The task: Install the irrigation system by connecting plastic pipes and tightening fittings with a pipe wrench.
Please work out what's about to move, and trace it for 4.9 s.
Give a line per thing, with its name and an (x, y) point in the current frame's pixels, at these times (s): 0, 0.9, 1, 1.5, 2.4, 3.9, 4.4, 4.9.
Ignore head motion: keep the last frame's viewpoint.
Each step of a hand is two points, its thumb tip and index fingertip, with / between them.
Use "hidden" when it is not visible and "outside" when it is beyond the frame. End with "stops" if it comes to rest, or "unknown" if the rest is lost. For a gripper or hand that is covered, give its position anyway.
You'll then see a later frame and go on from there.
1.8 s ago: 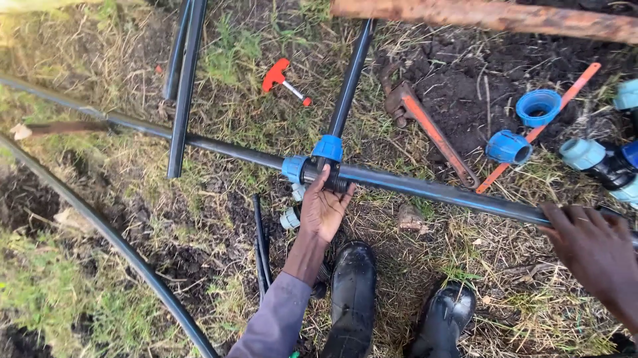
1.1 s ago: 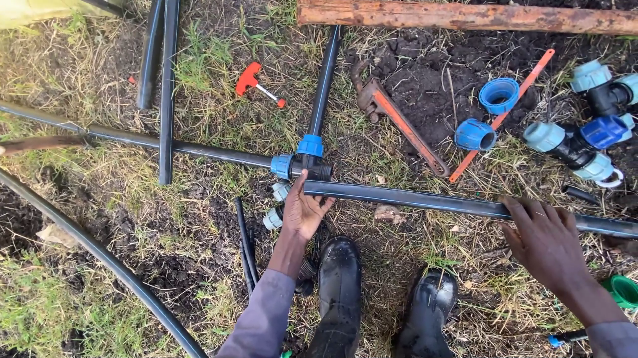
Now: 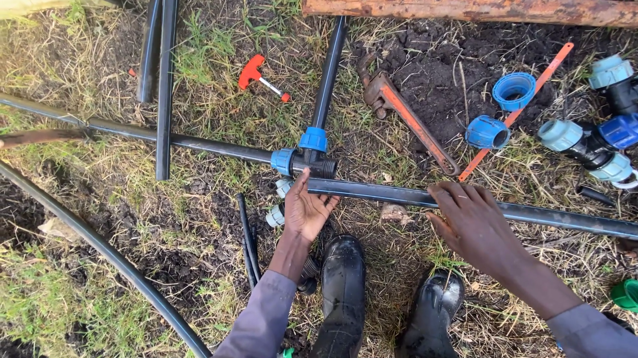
long black pipe with blue stripe: (469, 205) (467, 206) (467, 204) (470, 186) (462, 197) outside stops
black tee fitting with blue nuts: (308, 161) (299, 163) (298, 163) (294, 164) (302, 164) (314, 167) stops
left hand: (306, 172)/(312, 165) (321, 156)/(317, 152) (320, 155)/(314, 151) (310, 154)/(311, 155) (331, 170)/(320, 159) (346, 224)/(333, 207) outside unknown
right hand: (429, 221)/(428, 188) (450, 216)/(461, 205) (454, 216)/(466, 205) (460, 198)/(464, 186) (444, 208)/(458, 201) outside unknown

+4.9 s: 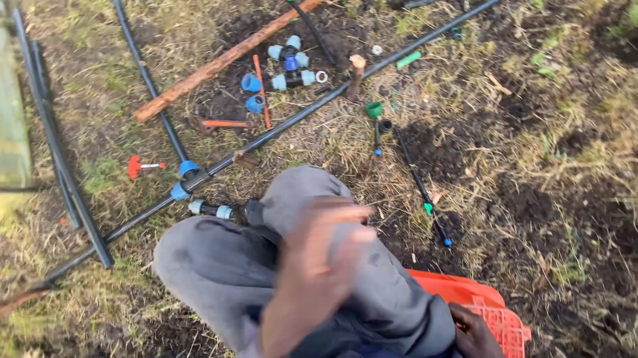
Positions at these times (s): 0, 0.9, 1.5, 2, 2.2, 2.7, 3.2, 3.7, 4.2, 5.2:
black smartphone: hidden hidden hidden (483, 345) (497, 349) (495, 309) (484, 319) (489, 319) (497, 315) hidden
left hand: (360, 235)/(363, 217) (401, 275)/(396, 265) (400, 268)/(396, 262) (420, 281)/(421, 269) (495, 314)/(471, 307) (496, 251)/(498, 267) (513, 275)/(511, 280) (496, 263)/(494, 255) (388, 289)/(408, 284) (344, 311)/(371, 301)

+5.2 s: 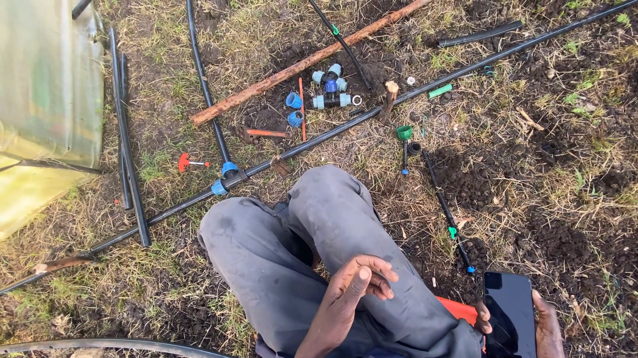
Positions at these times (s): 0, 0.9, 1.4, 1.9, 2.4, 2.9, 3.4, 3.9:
black smartphone: hidden (510, 319) outside outside (522, 283) (348, 123) (261, 144) (240, 152)
left hand: (365, 269)/(389, 271) (370, 272)/(391, 275) (368, 275)/(381, 273) (373, 275)/(387, 275) (297, 272)/(321, 261) (190, 218)/(216, 217) (251, 165)/(261, 166) (260, 184)/(265, 173)

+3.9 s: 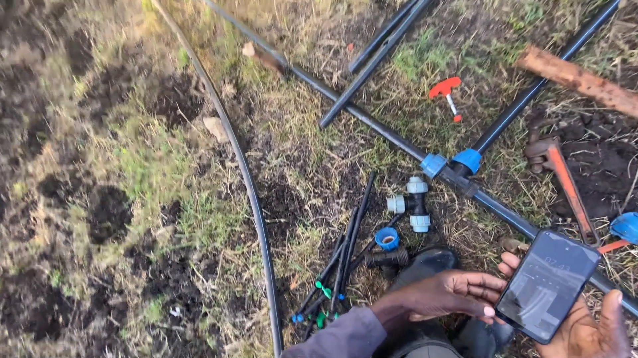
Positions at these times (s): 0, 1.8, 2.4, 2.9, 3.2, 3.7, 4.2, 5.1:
long black pipe with blue stripe: (528, 231) (528, 231) (528, 231) (528, 231) (528, 231) (528, 231) (620, 283) (625, 283)
black smartphone: (547, 285) (348, 24) (350, 30) (357, 33) stops
left hand: (486, 313)/(508, 290) (342, 52)/(341, 39) (346, 57)/(343, 47) (350, 61)/(346, 50) (412, 110)/(409, 109) (480, 194)/(472, 194) (488, 191)/(480, 189) (502, 197)/(475, 184)
right hand: (613, 284)/(539, 252) (608, 294)/(568, 285) unknown

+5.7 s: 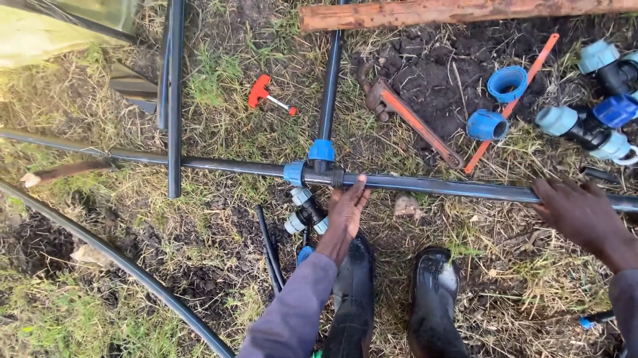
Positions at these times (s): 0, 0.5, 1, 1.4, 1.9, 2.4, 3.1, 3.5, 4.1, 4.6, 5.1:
long black pipe with blue stripe: (488, 191) (496, 188) (501, 196) (490, 177) (495, 182) (498, 188) (494, 182) (512, 186) (523, 188) (503, 187) (491, 188)
left hand: (363, 181)/(350, 183) (371, 185)/(360, 177) (359, 180)/(355, 172) (420, 173)/(406, 147) (392, 164)/(343, 139) (408, 180)/(398, 155) (416, 179)/(383, 162) (419, 181)/(384, 170) (416, 185)/(383, 172) (413, 185)/(385, 171) (407, 187)/(384, 173)
right hand: (534, 211)/(537, 203) (549, 191)/(552, 187) (527, 202)/(531, 198) (530, 195)/(527, 195) (524, 196)/(519, 191) (525, 198)/(524, 195) (563, 204)/(582, 181) (527, 226)/(530, 217) (464, 257)/(463, 252) (447, 263)/(447, 258) (439, 263)/(437, 257)

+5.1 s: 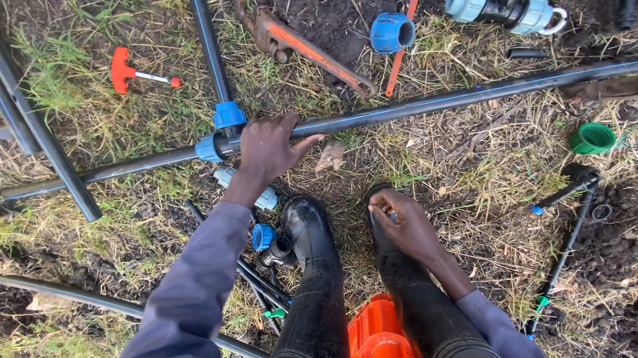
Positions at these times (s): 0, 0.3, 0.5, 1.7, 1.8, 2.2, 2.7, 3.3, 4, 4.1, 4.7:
long black pipe with blue stripe: (429, 104) (427, 104) (428, 102) (415, 107) (416, 107) (417, 106) (416, 106) (425, 105) (447, 103) (451, 101) (543, 66)
orange hacksaw blade: (402, 45) (402, 45) (402, 45) (402, 45) (402, 45) (402, 45) (402, 45) (402, 45) (413, 11) (413, 7) outside
left hand: (318, 141)/(291, 132) (316, 138)/(291, 128) (314, 141)/(290, 129) (290, 147)/(293, 124) (290, 147)/(293, 124) (290, 147)/(293, 125) (290, 148)/(293, 126) (291, 152)/(291, 130) (302, 152)/(293, 121) (301, 151)/(293, 122) (307, 162)/(299, 132)
right hand: (371, 212)/(368, 206) (370, 215)/(367, 210) (371, 215)/(366, 210) (369, 213)/(364, 211) (370, 213)/(363, 212) (369, 214)/(364, 211) (368, 213)/(364, 211) (377, 194)/(372, 191) (386, 79)/(397, 77) (384, 80)/(393, 76) (396, 84)/(402, 66)

